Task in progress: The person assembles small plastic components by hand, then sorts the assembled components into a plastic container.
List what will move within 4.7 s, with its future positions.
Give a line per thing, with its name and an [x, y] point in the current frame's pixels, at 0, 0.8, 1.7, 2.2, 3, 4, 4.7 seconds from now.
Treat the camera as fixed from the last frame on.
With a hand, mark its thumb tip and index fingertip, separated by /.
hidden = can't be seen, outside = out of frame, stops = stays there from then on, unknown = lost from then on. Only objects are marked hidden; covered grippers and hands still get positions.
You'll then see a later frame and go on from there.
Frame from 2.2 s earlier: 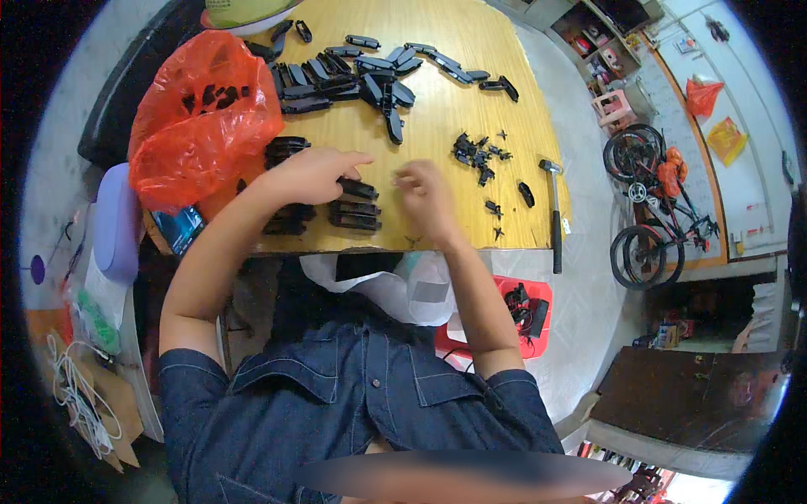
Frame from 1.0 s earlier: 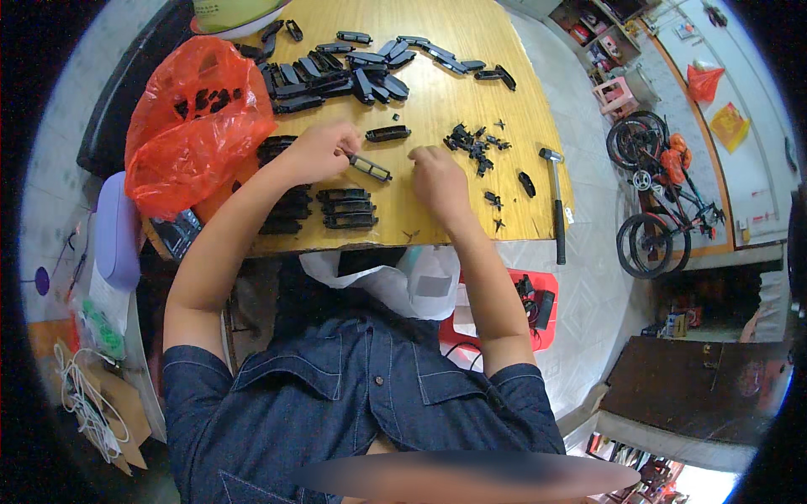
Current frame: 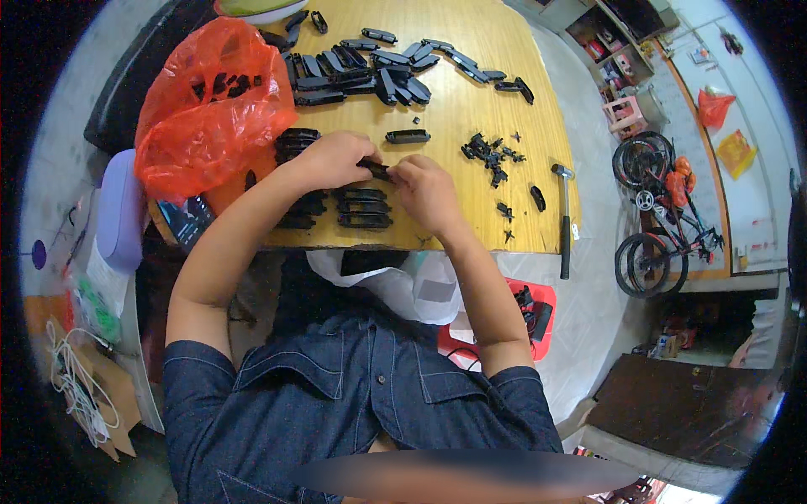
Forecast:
black oblong plastic housing: [376, 169] [367, 180] [361, 184] stops
black oblong plastic housing: [407, 136] [407, 136] [383, 151] [376, 152] [354, 172] stops
black oblong plastic housing: [318, 97] [318, 97] [318, 97] [318, 97] [326, 96] [365, 151] [365, 146]
small black plastic clip: hidden [467, 140] [395, 146] [384, 151] hidden hidden hidden
small black plastic clip: hidden hidden hidden hidden [498, 153] [375, 153] hidden
left hand: [365, 175]/[373, 162] [351, 169]/[361, 165] [364, 156]/[368, 144] [365, 157]/[371, 144] [325, 100]/[319, 96] [355, 153]/[374, 130] [349, 149]/[361, 139]
right hand: [397, 178]/[394, 173] [456, 147]/[464, 147] [395, 151]/[398, 143] [387, 160]/[391, 155] [502, 152]/[504, 153] [378, 157]/[378, 151] [381, 155]/[373, 142]

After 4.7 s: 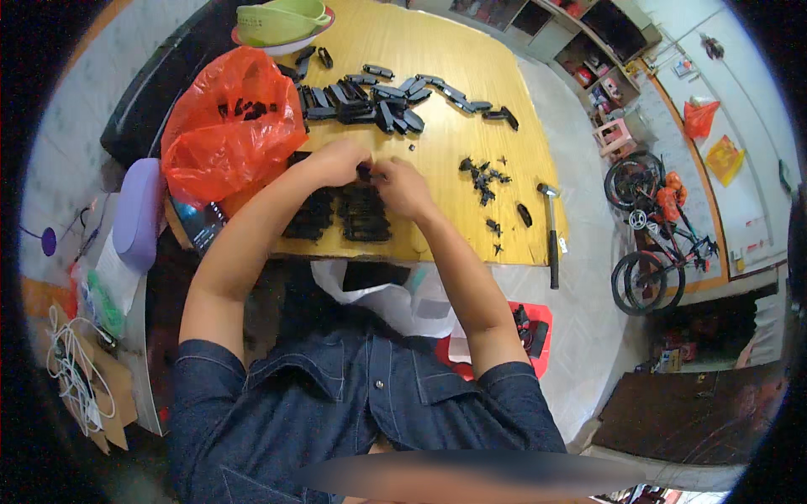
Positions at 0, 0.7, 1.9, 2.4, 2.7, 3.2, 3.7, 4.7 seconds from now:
black oblong plastic housing: [366, 171] [361, 170] [358, 186] stops
black oblong plastic housing: hidden hidden [309, 93] [370, 148] [366, 165] [356, 161] [365, 176] [365, 176]
black oblong plastic housing: hidden hidden hidden hidden hidden hidden [336, 115] [391, 161]
small black plastic clip: hidden hidden [498, 190] [472, 189] [383, 166] hidden hidden hidden
small black plastic clip: hidden hidden hidden hidden hidden hidden [492, 162] [437, 175]
left hand: [351, 175]/[362, 166] [353, 178]/[355, 171] [320, 114]/[317, 109] [368, 157]/[377, 129] [352, 171]/[374, 135] [349, 170]/[372, 132] [350, 122]/[345, 116] [373, 149]/[378, 144]
right hand: [380, 181]/[373, 169] [376, 176]/[374, 171] [494, 189]/[498, 194] [466, 191]/[470, 189] [386, 172]/[388, 168] [369, 173]/[368, 168] [486, 164]/[486, 163] [436, 181]/[444, 181]

